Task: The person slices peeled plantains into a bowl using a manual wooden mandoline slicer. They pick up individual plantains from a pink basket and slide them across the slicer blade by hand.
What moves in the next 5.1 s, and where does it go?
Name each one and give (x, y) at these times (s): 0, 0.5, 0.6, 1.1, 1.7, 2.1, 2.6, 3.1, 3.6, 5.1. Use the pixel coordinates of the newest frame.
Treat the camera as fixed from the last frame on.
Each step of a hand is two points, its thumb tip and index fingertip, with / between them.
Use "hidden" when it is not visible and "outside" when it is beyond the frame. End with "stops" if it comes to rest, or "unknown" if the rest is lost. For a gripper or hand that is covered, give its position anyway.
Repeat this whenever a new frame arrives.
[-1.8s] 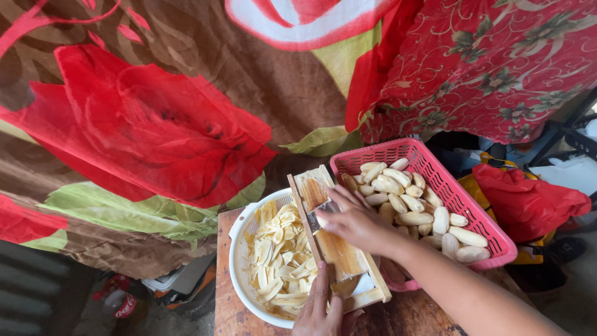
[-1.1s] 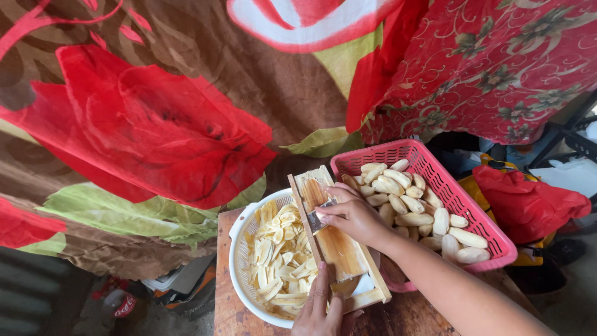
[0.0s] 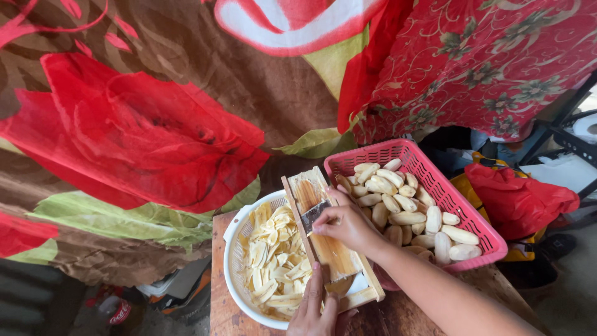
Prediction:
peeled plantain: hidden hidden hidden hidden hidden (389, 223) (316, 219) (337, 253) (319, 223) (314, 215)
left hand: (353, 310)/(329, 295) (353, 308)/(327, 300) (354, 305)/(327, 300) (352, 306)/(329, 297) (346, 301)/(330, 295) (334, 299)/(330, 292) (354, 306)/(333, 289) (356, 299)/(331, 294) (351, 301)/(331, 291) (353, 305)/(332, 290)
right hand: (317, 231)/(318, 226) (310, 179)/(311, 170) (306, 169)/(307, 165) (333, 153)/(332, 153) (398, 240)/(390, 237) (385, 225)/(377, 215) (318, 229)/(316, 217) (341, 266)/(335, 244) (324, 235)/(321, 221) (317, 220)/(320, 215)

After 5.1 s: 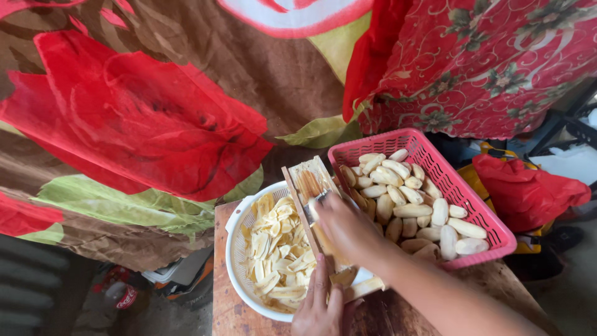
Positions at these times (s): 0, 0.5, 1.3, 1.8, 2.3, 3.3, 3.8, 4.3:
peeled plantain: (315, 209) (327, 249) (307, 185) (321, 219) (332, 254) (301, 185) (305, 190) (305, 190)
left hand: (355, 300)/(333, 285) (336, 288)/(330, 284) (355, 301)/(331, 287) (349, 295)/(329, 291) (348, 297)/(331, 292) (355, 301)/(333, 286) (355, 301)/(334, 286) (347, 292)/(332, 291)
right hand: (319, 215)/(322, 209) (337, 269)/(328, 246) (310, 185)/(316, 189) (329, 236)/(331, 229) (337, 270)/(330, 250) (303, 197)/(307, 194) (343, 228)/(333, 219) (331, 232)/(321, 222)

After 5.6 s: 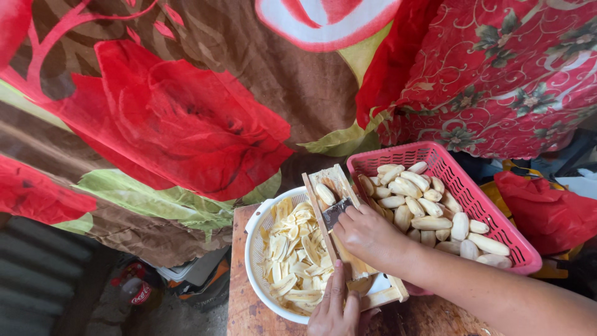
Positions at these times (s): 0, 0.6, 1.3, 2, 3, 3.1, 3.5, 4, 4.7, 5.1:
peeled plantain: (326, 194) (326, 194) (341, 241) (329, 191) (336, 212) (345, 247) (336, 212) (346, 254) (347, 253) (336, 205)
left hand: (377, 304)/(348, 295) (369, 300)/(349, 293) (373, 302)/(350, 292) (370, 303)/(348, 296) (371, 306)/(349, 299) (357, 298)/(348, 295) (374, 306)/(350, 295) (363, 297)/(349, 295) (377, 306)/(351, 292) (378, 306)/(350, 293)
right hand: (349, 237)/(349, 234) (353, 227)/(351, 224) (351, 257)/(337, 230) (337, 210)/(328, 192) (341, 218)/(328, 201) (353, 254)/(337, 234) (340, 223)/(329, 209) (355, 271)/(341, 250) (353, 270)/(338, 250) (338, 216)/(328, 204)

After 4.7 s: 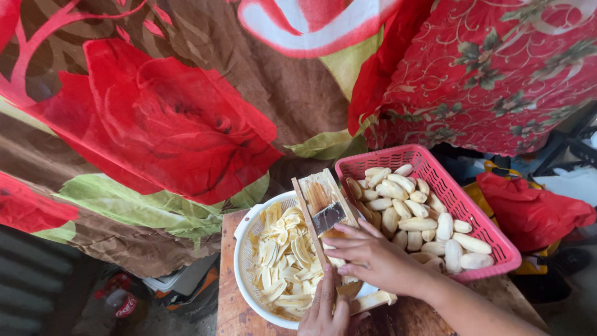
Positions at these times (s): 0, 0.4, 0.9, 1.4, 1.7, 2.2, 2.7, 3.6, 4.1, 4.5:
wooden mandoline slicer: (339, 241) (341, 243) (333, 237) (306, 229) (296, 221) (294, 224) (288, 218) (293, 214) (293, 213) (300, 221)
peeled plantain: (336, 256) (324, 208) (320, 204) (310, 195) (295, 185) (296, 185) (288, 180) (298, 174) (295, 174) (302, 179)
left hand: (366, 308)/(340, 295) (367, 308)/(339, 295) (347, 309)/(323, 297) (279, 294)/(273, 277) (268, 292)/(259, 275) (266, 296)/(257, 278) (261, 293)/(251, 275) (261, 287)/(256, 270) (266, 286)/(256, 274) (282, 296)/(268, 279)
right hand: (342, 273)/(327, 253) (327, 220)/(317, 207) (348, 191)/(340, 185) (329, 198)/(312, 199) (323, 241)/(320, 228) (322, 181)/(336, 177) (320, 210)/(313, 198) (313, 190)/(308, 191) (307, 224)/(316, 215) (322, 223)/(320, 227)

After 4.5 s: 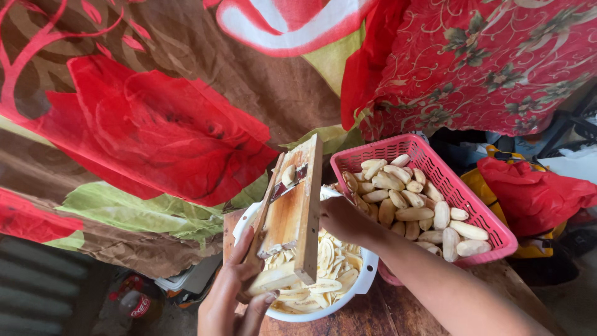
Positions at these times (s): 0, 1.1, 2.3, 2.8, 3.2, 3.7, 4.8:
wooden mandoline slicer: (287, 215) (321, 242) stops
peeled plantain: (288, 175) (314, 248) (315, 244) (308, 211) (313, 242) (307, 218) (315, 229)
left hand: (271, 287)/(257, 272) (334, 308)/(316, 303) (339, 312)/(317, 300) (338, 313)/(318, 301) (334, 312)/(317, 302) (331, 312)/(318, 303) (337, 317)/(320, 304)
right hand: (317, 217)/(315, 221) (320, 266)/(308, 246) (319, 258)/(306, 241) (309, 223)/(301, 211) (318, 253)/(308, 243) (311, 229)/(302, 214) (317, 238)/(310, 223)

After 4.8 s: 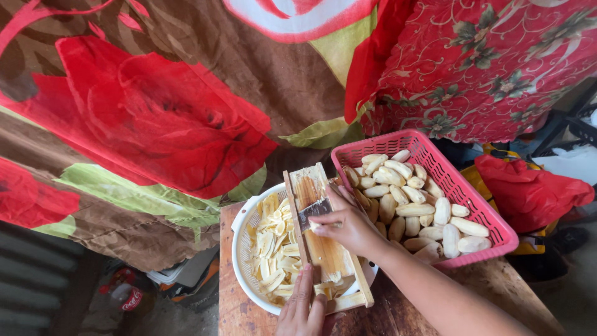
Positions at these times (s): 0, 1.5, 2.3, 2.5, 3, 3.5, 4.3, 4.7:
wooden mandoline slicer: (323, 238) (320, 240) (250, 229) (273, 229) (315, 236) (317, 234) (324, 231) (322, 233)
pale peeled plantain: hidden hidden (422, 257) (422, 257) (423, 253) (411, 254) (315, 222) (313, 227)
left hand: (336, 314)/(319, 301) (332, 303)/(316, 300) (301, 308)/(294, 293) (310, 300)/(302, 287) (323, 303)/(307, 297) (329, 306)/(314, 296) (340, 289)/(324, 289) (348, 300)/(327, 288)
right hand: (317, 234)/(310, 219) (311, 200)/(311, 194) (326, 165)/(326, 167) (389, 177)/(390, 181) (438, 259)/(426, 244) (412, 260)/(408, 243) (319, 238)/(311, 217) (325, 244)/(316, 218)

